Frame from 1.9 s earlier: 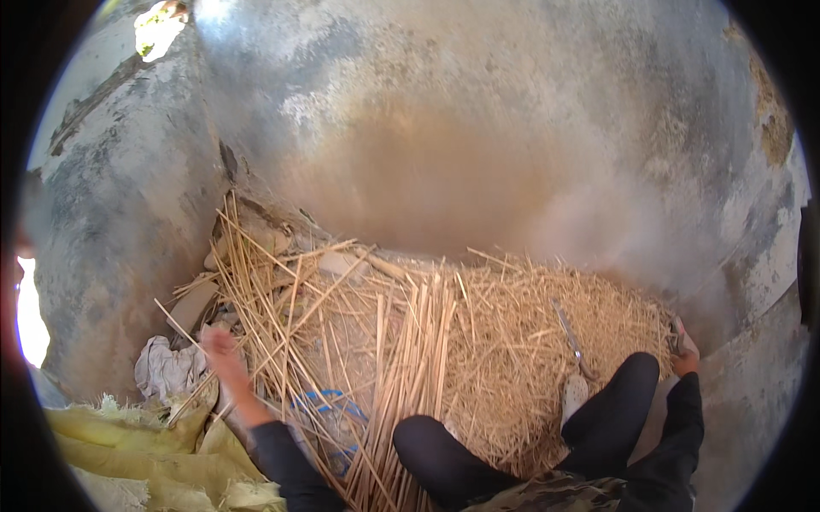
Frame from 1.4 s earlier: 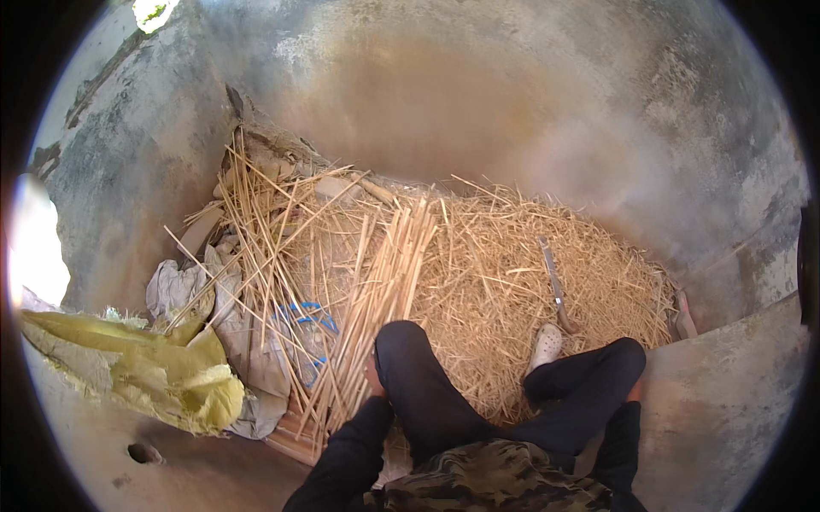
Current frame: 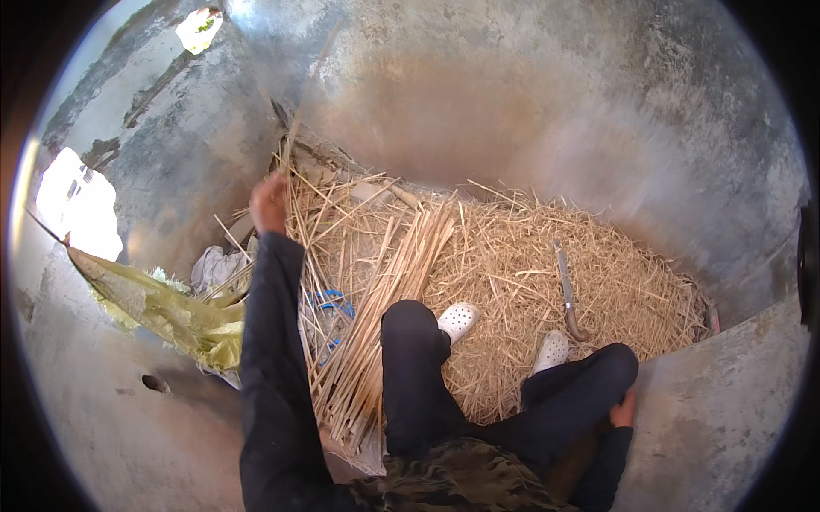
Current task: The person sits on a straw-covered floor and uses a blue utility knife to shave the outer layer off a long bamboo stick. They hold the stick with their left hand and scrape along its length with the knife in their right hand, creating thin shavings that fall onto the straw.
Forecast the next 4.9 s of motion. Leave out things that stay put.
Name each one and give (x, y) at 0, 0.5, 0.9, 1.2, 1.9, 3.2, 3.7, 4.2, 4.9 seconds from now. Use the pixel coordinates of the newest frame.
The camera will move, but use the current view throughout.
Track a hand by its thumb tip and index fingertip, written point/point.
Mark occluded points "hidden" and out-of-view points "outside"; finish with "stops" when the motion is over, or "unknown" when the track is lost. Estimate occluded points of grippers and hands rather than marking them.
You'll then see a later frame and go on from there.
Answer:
long bamboo stick: hidden (412, 318) (415, 323) (412, 338) (287, 242) (398, 246) (464, 183) (482, 218) (432, 185)
long thin bamboo strip: (269, 224) (338, 347) (341, 341) (341, 341) hidden hidden hidden hidden hidden
left hand: (285, 185)/(276, 180) (381, 327)/(376, 325) (392, 341)/(387, 345) (389, 337)/(386, 339) (286, 294)/(283, 296) (396, 249)/(401, 248) (465, 149)/(465, 141) (479, 189)/(481, 183) (434, 181)/(428, 180)
right hand: (611, 397)/(621, 383) (609, 411)/(620, 401) (610, 418)/(620, 410) (606, 419)/(616, 411) (603, 418)/(610, 412) (616, 400)/(618, 395) (564, 317)/(566, 307) (511, 305)/(499, 308) (623, 357)/(625, 353)

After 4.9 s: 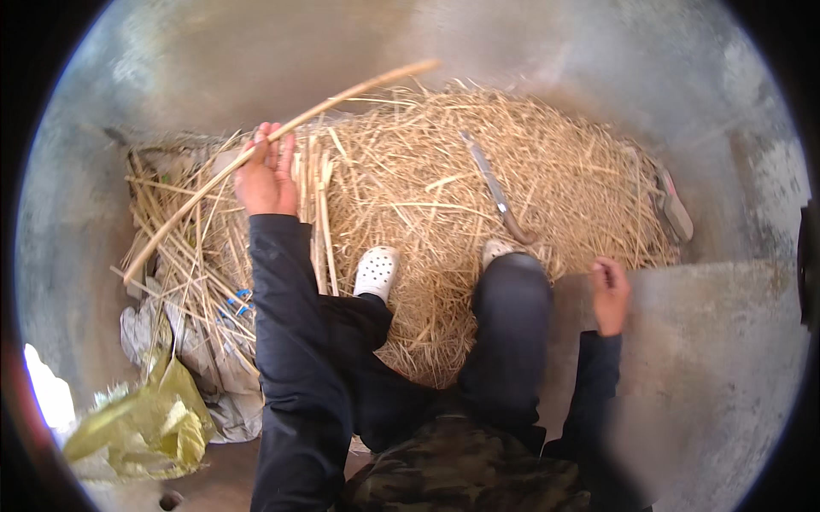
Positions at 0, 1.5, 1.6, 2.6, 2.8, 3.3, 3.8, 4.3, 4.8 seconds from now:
long bamboo stick: (263, 142) (327, 128) (343, 127) (478, 141) (413, 85) (413, 70) (439, 81) (422, 79) (429, 74)
blue utility knife: hidden (626, 215) (597, 187) (557, 132) (547, 138) (541, 130) (507, 139) (515, 121) (540, 120)
left hand: (260, 139)/(255, 138) (325, 124)/(321, 110) (338, 125)/(335, 111) (374, 235)/(367, 255) (384, 174)/(388, 194) (403, 159)/(415, 154) (415, 171)/(425, 163) (405, 165)/(418, 157) (406, 175)/(420, 151)
right hand: (591, 271)/(592, 265) (603, 206)/(605, 199) (581, 180)/(579, 170) (550, 119)/(541, 104) (543, 143)/(529, 117) (552, 149)/(532, 113) (535, 167)/(506, 138) (537, 130)/(522, 129) (549, 138)/(536, 124)

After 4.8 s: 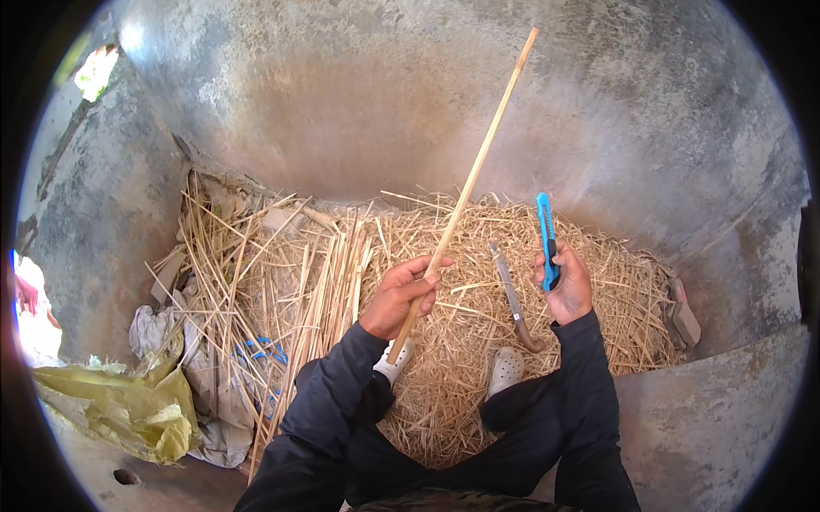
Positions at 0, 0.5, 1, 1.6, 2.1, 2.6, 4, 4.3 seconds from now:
long bamboo stick: (464, 198) (475, 211) (489, 227) (478, 260) (478, 305) (466, 307) (491, 342) (479, 367)
blue utility knife: (548, 242) (528, 250) (496, 279) (482, 295) (520, 266) (477, 329) (558, 247) (546, 254)
left hand: (434, 279)/(448, 260) (442, 282)/(453, 263) (454, 301)/(458, 275) (451, 328)/(450, 298) (442, 382)/(440, 350) (442, 388)/(439, 352) (447, 440)/(442, 406) (436, 468)/(435, 435)
right hand: (554, 257)/(545, 245) (522, 254)/(516, 246) (468, 283)/(503, 280) (457, 301)/(499, 296) (481, 279)/(513, 284) (449, 346)/(488, 330) (518, 257)/(546, 269) (529, 253)/(543, 265)

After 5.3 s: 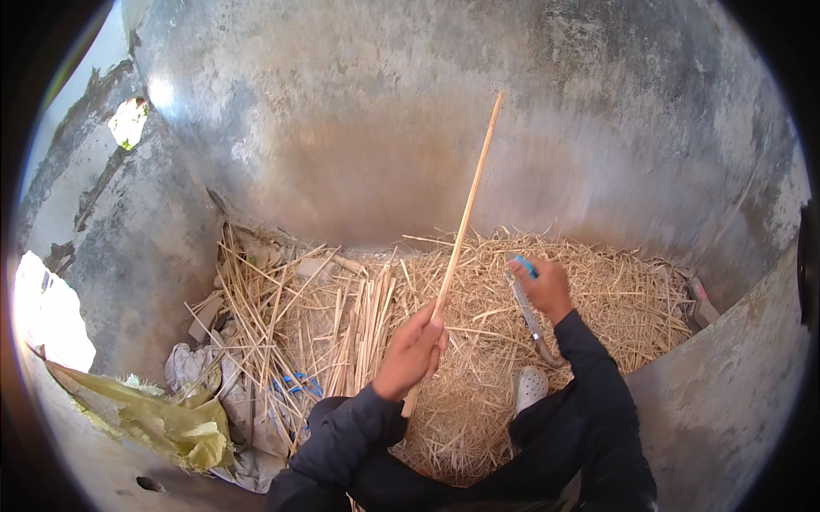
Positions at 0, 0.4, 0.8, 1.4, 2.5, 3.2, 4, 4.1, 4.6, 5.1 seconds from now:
long bamboo stick: (456, 253) (474, 270) (484, 272) (476, 270) (465, 331) (467, 327) (471, 305) (465, 304) (468, 309) (453, 298)
blue utility knife: (529, 269) (498, 288) (501, 287) (485, 294) (495, 307) (489, 333) (504, 298) (498, 304) (502, 304) (494, 310)
left hand: (441, 322)/(449, 302) (465, 310)/(470, 292) (465, 323)/(467, 303) (456, 326)/(458, 303) (449, 405)/(445, 377) (447, 413)/(442, 383) (456, 393)/(448, 360) (452, 396)/(444, 365) (450, 407)/(442, 376) (440, 388)/(431, 357)
right hand: (515, 264)/(526, 272) (478, 294)/(501, 294) (479, 290)/(509, 293) (461, 308)/(495, 298) (475, 316)/(499, 311) (474, 334)/(498, 325) (475, 319)/(510, 306) (471, 321)/(508, 310) (474, 327)/(513, 305) (474, 316)/(502, 311)

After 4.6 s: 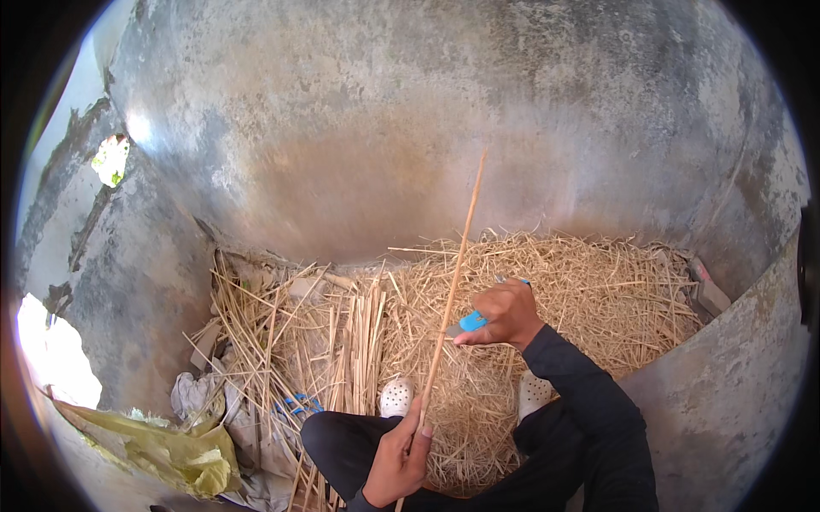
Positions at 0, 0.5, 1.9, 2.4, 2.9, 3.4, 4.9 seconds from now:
long bamboo stick: (443, 328) (425, 317) (468, 362) (450, 354) (444, 345) (444, 341) (450, 334)
blue utility knife: (480, 317) (473, 325) (519, 273) (482, 313) (466, 343) (479, 308) (485, 307)
left hand: (431, 430)/(422, 398) (418, 412)/(408, 380) (436, 456)/(433, 427) (435, 439)/(429, 411) (432, 438)/(424, 408) (437, 456)/(432, 431) (439, 416)/(435, 386)
right hand: (452, 344)/(493, 317) (451, 333)/(483, 323) (486, 290)/(509, 287) (458, 328)/(486, 321) (442, 360)/(477, 343) (458, 320)/(492, 306) (454, 330)/(489, 319)

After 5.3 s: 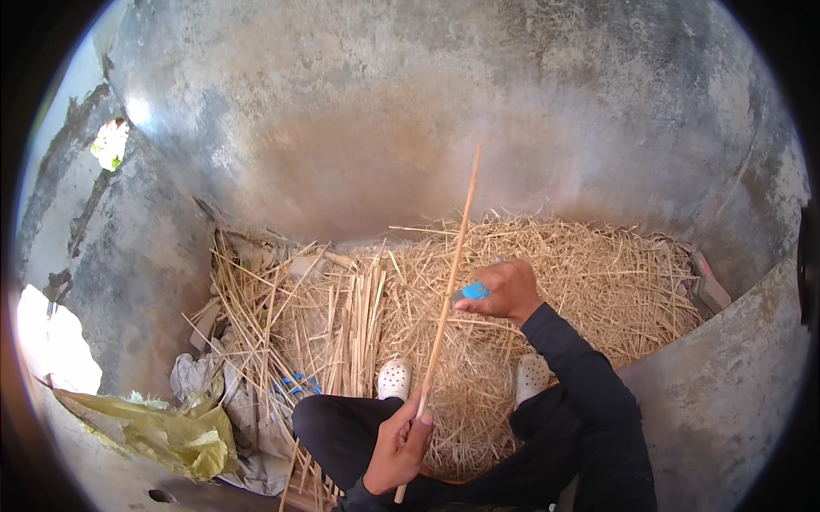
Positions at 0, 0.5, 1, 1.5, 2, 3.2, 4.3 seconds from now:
long bamboo stick: (443, 320) (438, 314) (451, 322) (459, 355) (423, 383) (453, 345) (461, 335)
blue utility knife: (480, 291) (524, 262) (483, 284) (511, 253) (579, 236) (509, 260) (536, 250)
left hand: (432, 416)/(427, 385) (418, 415)/(417, 383) (431, 418)/(429, 389) (431, 458)/(439, 437) (405, 471)/(411, 450) (433, 438)/(429, 405) (397, 460)/(397, 432)
right hand: (453, 307)/(492, 290) (501, 262)/(522, 272) (452, 311)/(490, 294) (487, 253)/(520, 255) (563, 218)/(576, 238) (484, 267)/(516, 264) (512, 254)/(539, 254)

